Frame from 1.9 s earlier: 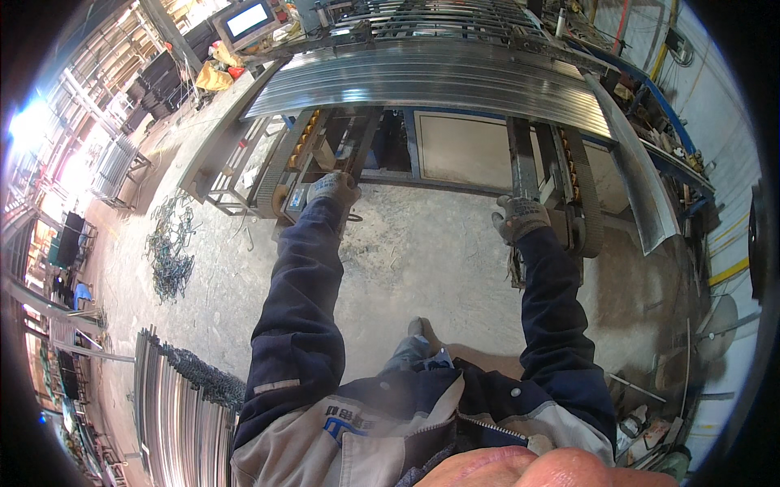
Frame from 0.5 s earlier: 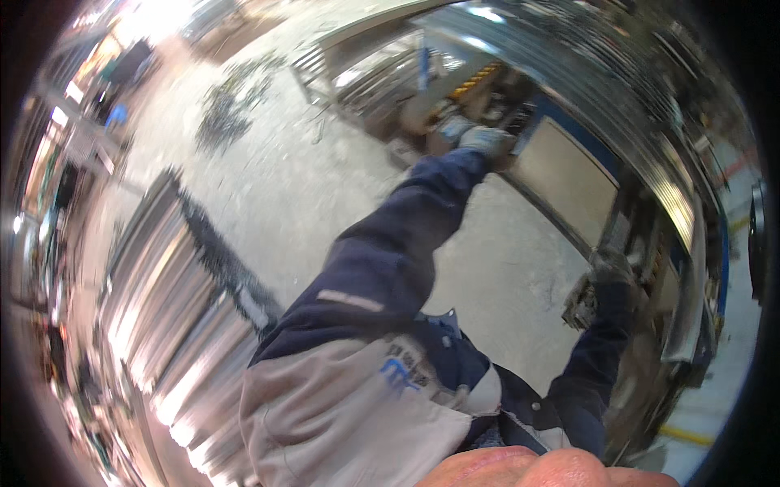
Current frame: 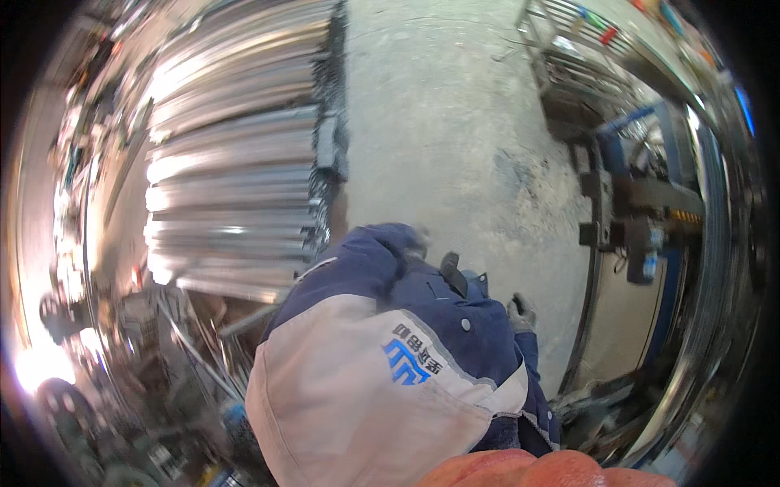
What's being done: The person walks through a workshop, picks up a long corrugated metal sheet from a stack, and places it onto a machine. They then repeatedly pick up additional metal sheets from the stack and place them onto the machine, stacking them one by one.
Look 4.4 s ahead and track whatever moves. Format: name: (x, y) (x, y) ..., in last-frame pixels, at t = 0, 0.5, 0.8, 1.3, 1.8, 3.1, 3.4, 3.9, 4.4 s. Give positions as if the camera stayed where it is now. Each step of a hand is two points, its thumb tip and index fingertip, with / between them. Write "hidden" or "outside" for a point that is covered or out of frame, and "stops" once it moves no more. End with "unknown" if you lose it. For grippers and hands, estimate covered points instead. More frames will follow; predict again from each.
left hand: (430, 244)/(428, 237) (351, 310)/(347, 312) (352, 316)/(349, 317) (287, 242)/(291, 239) (261, 102)/(260, 111) (276, 84)/(283, 89) (280, 86)/(286, 94) (289, 88)/(286, 101) (279, 90)/(287, 100)
right hand: (512, 303)/(518, 296) (508, 241)/(506, 241) (450, 231)/(450, 226) (380, 147)/(391, 147) (330, 64)/(338, 73) (313, 77)/(326, 74) (327, 74)/(332, 77) (334, 75)/(337, 86) (344, 81)/(353, 85)

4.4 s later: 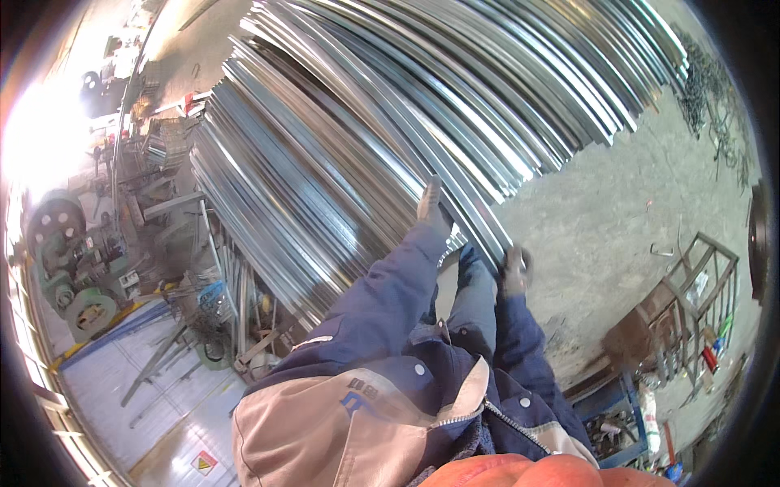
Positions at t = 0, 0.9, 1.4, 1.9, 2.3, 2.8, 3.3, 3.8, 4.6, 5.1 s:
bundle of long shiny metal strips: (390, 131) (444, 373) outside outside outside outside outside outside outside outside
left hand: (436, 184)/(439, 178) (385, 348)/(445, 337) outside outside outside outside outside outside outside (454, 454)/(457, 446)
right hand: (513, 247)/(517, 247) (484, 458)/(487, 450) outside outside outside outside outside outside outside outside

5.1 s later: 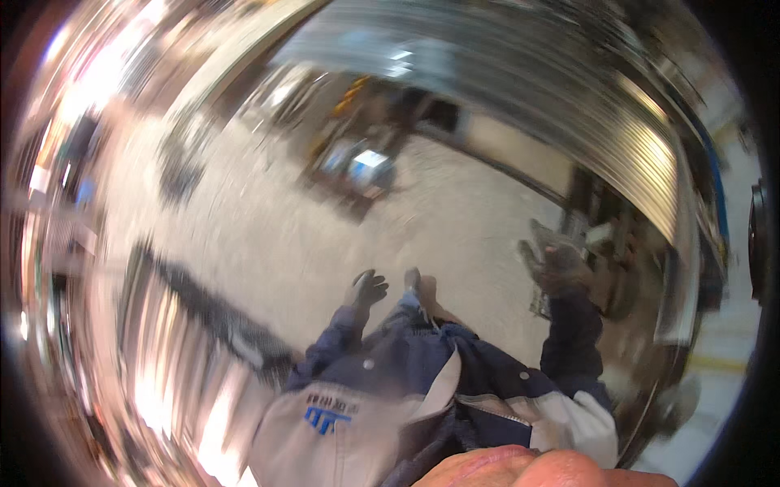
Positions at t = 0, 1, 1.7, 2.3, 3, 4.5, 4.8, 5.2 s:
left hand: (371, 269)/(379, 268) (279, 415)/(286, 409) (271, 399)/(274, 395) (245, 386)/(251, 385) (212, 376)/(223, 373) (229, 362)/(238, 357) (229, 392)/(238, 383) (216, 400)/(221, 391)
right hand: (532, 244)/(541, 219) (273, 362)/(277, 347) (231, 356)/(222, 351) (227, 348)/(227, 337) (222, 350)/(228, 340) (222, 342)/(232, 336) (244, 336)/(253, 330) (275, 315)/(282, 308)

